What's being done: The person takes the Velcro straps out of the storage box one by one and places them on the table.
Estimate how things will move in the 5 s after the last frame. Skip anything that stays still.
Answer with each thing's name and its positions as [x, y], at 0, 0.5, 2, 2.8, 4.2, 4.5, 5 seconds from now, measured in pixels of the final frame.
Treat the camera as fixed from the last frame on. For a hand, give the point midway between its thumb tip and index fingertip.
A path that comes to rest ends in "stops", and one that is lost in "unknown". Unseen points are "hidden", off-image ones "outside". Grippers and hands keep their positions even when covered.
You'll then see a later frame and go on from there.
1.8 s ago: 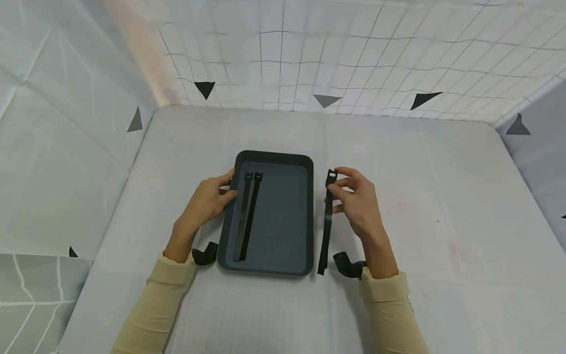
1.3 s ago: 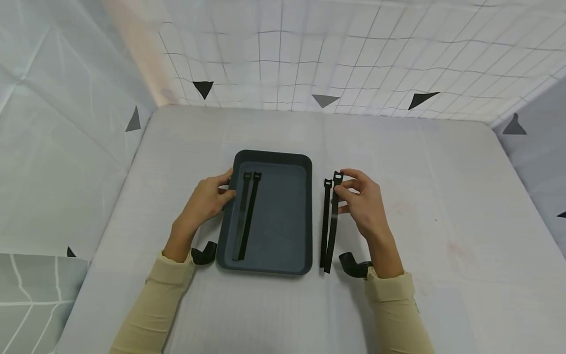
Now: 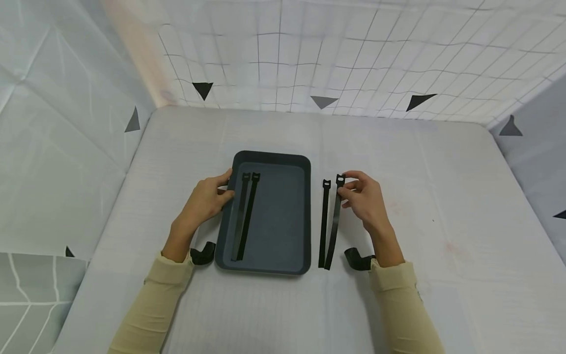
black Velcro strap: [335, 222] [334, 223] [327, 233] stops
right hand: [346, 182] [346, 187] [350, 183] [338, 170] [306, 168] [300, 170] [294, 170]

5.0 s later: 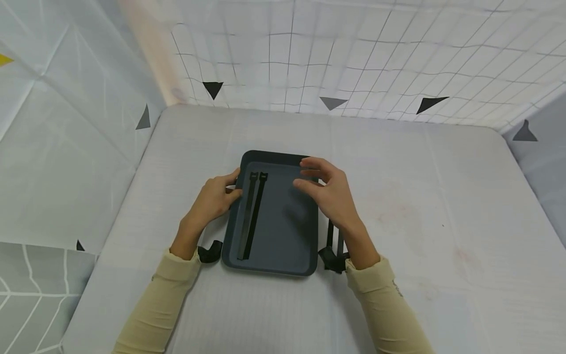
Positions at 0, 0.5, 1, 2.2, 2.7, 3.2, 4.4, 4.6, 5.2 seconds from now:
right hand: [304, 171] [301, 172] [299, 170] [283, 172] [281, 173] [277, 175] [274, 177] stops

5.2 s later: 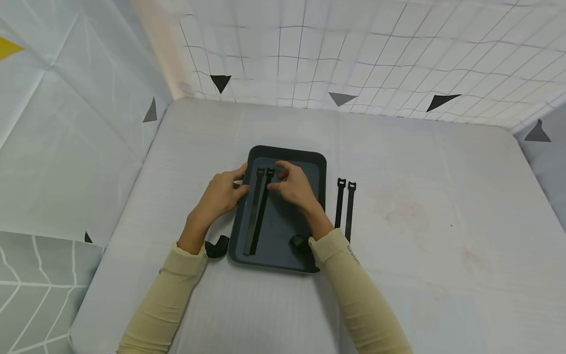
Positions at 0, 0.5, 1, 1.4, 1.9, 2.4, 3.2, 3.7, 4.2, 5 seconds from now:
black Velcro strap: [261, 211] [261, 211] [261, 212] [263, 209] [265, 205] [265, 203] [269, 199] [270, 200] [273, 199] [281, 197]
right hand: [277, 173] [274, 175] [272, 177] [273, 178] [278, 171] [280, 167] [284, 164] [282, 163] [283, 161] [291, 159]

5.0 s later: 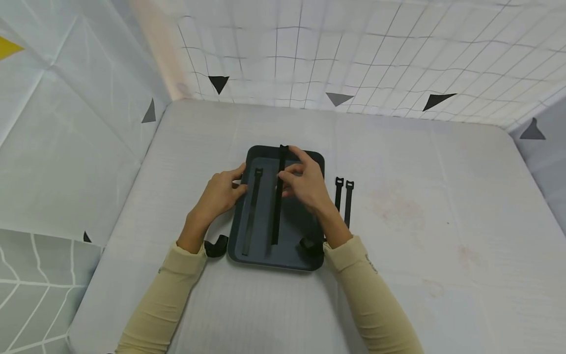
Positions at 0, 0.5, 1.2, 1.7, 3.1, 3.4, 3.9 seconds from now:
black Velcro strap: [279, 196] [284, 197] [290, 200] [298, 200] [317, 201] [325, 202] [333, 205]
right hand: [289, 158] [295, 158] [301, 161] [309, 161] [331, 163] [339, 164] [346, 168]

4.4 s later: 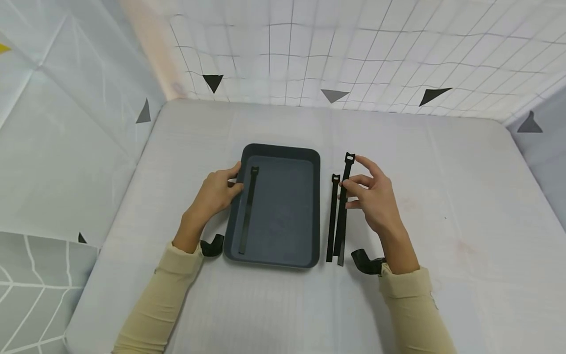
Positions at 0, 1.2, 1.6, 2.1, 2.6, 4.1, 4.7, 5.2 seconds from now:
black Velcro strap: [342, 205] [351, 211] [354, 214] [358, 218] [358, 222] [358, 226] [357, 231] [357, 231]
right hand: [355, 168] [364, 176] [369, 178] [371, 185] [372, 190] [372, 196] [372, 188] [367, 176]

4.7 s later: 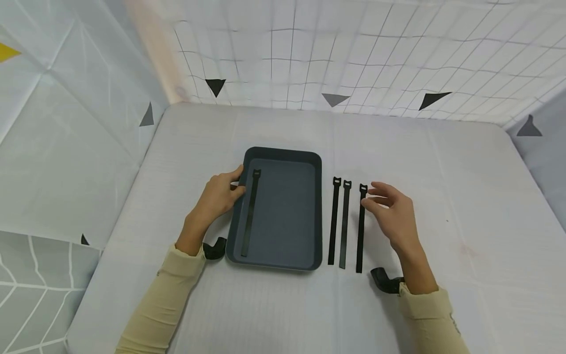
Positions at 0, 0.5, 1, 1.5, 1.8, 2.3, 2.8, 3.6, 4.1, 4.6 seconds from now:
right hand: [373, 191] [368, 178] [351, 176] [341, 174] [334, 174] [326, 174] [320, 173] [313, 171] [306, 170] [301, 171]

